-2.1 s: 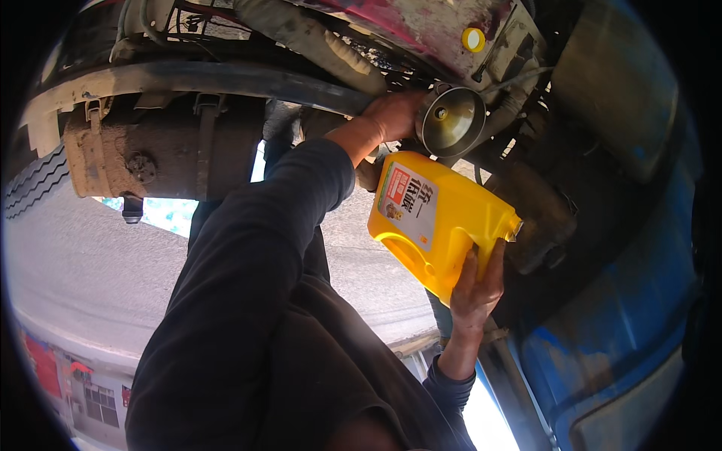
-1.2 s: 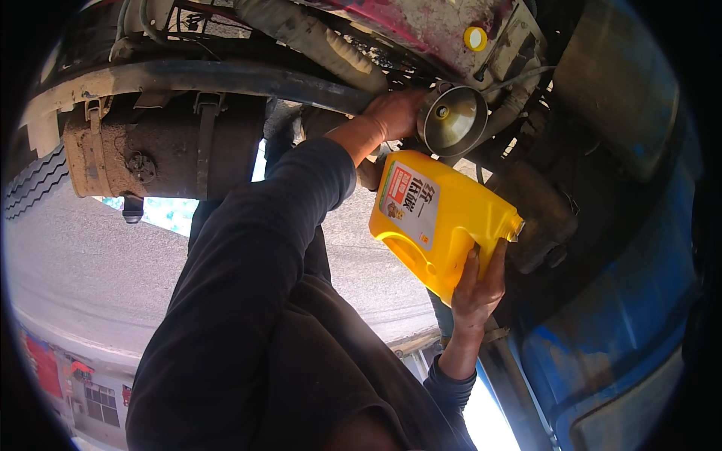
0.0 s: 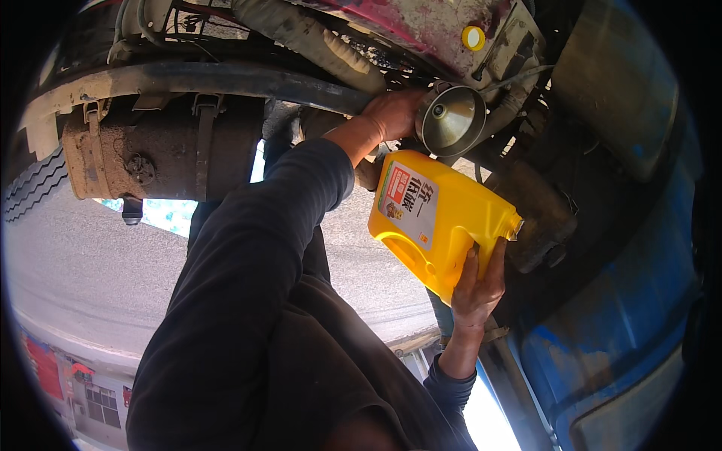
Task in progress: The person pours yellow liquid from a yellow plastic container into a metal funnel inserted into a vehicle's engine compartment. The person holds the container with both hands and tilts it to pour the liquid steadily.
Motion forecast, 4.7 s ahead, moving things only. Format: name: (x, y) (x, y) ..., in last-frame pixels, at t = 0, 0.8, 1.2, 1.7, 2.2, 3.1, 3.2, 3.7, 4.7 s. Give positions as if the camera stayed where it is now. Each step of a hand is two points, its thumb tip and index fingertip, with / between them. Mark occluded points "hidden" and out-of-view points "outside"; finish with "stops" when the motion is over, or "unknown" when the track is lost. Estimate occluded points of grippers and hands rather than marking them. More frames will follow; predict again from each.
yellow plastic oil jug: (442, 223) (442, 223) (442, 224) (443, 224) (443, 224) (447, 243) (445, 244) (438, 242) (439, 240)
right hand: (457, 253)/(478, 250) (457, 253)/(489, 244) (457, 253)/(486, 245) (455, 252)/(481, 246) (460, 252)/(489, 244) (483, 259)/(506, 228) (483, 259)/(503, 226) (482, 248)/(487, 205) (478, 232)/(471, 199)

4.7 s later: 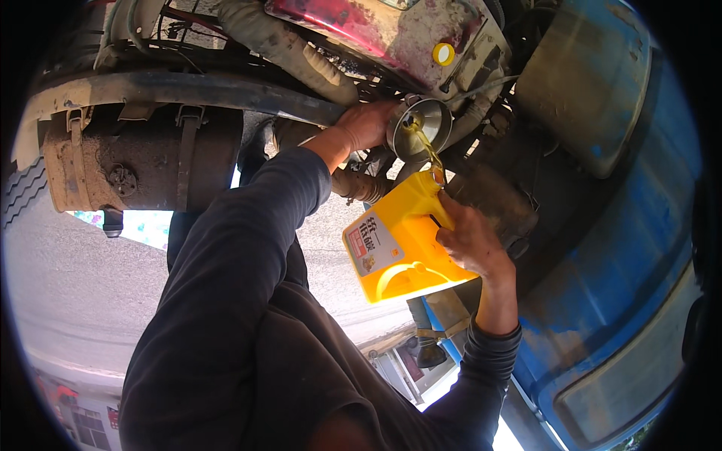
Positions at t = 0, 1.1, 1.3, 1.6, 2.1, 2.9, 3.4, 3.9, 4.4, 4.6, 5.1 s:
yellow plastic oil jug: (408, 240) (407, 238) (408, 237) (409, 235) (409, 233) (410, 232) (406, 227) (413, 221) (413, 212) stops
left hand: (399, 128)/(402, 112) (402, 127)/(405, 105) (402, 127)/(405, 105) (401, 124)/(406, 105) (403, 122)/(406, 104) (403, 118)/(406, 100) stops
right hand: (445, 231)/(436, 201) (444, 232)/(438, 196) (445, 230)/(438, 193) (445, 230)/(439, 193) (446, 227)/(440, 189) (446, 223)/(439, 193) (442, 224)/(443, 189) (453, 232)/(464, 197) (431, 239)/(457, 216) (427, 248)/(447, 230) (430, 248)/(444, 235)

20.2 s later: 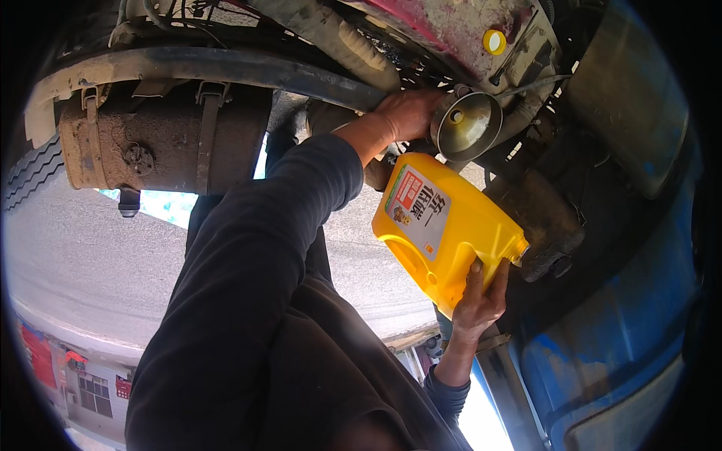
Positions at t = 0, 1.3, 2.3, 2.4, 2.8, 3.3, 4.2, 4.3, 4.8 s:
yellow plastic oil jug: (446, 230) (446, 233) (449, 264) (446, 262) (444, 253) (453, 247) (442, 242) stops
right hand: (464, 268)/(482, 264) (469, 268)/(482, 257) (478, 283)/(502, 251) (477, 278)/(498, 247) (484, 252)/(489, 224) (488, 231)/(484, 213) (479, 219)/(472, 202) (479, 218)/(474, 200) (480, 219)/(474, 206)

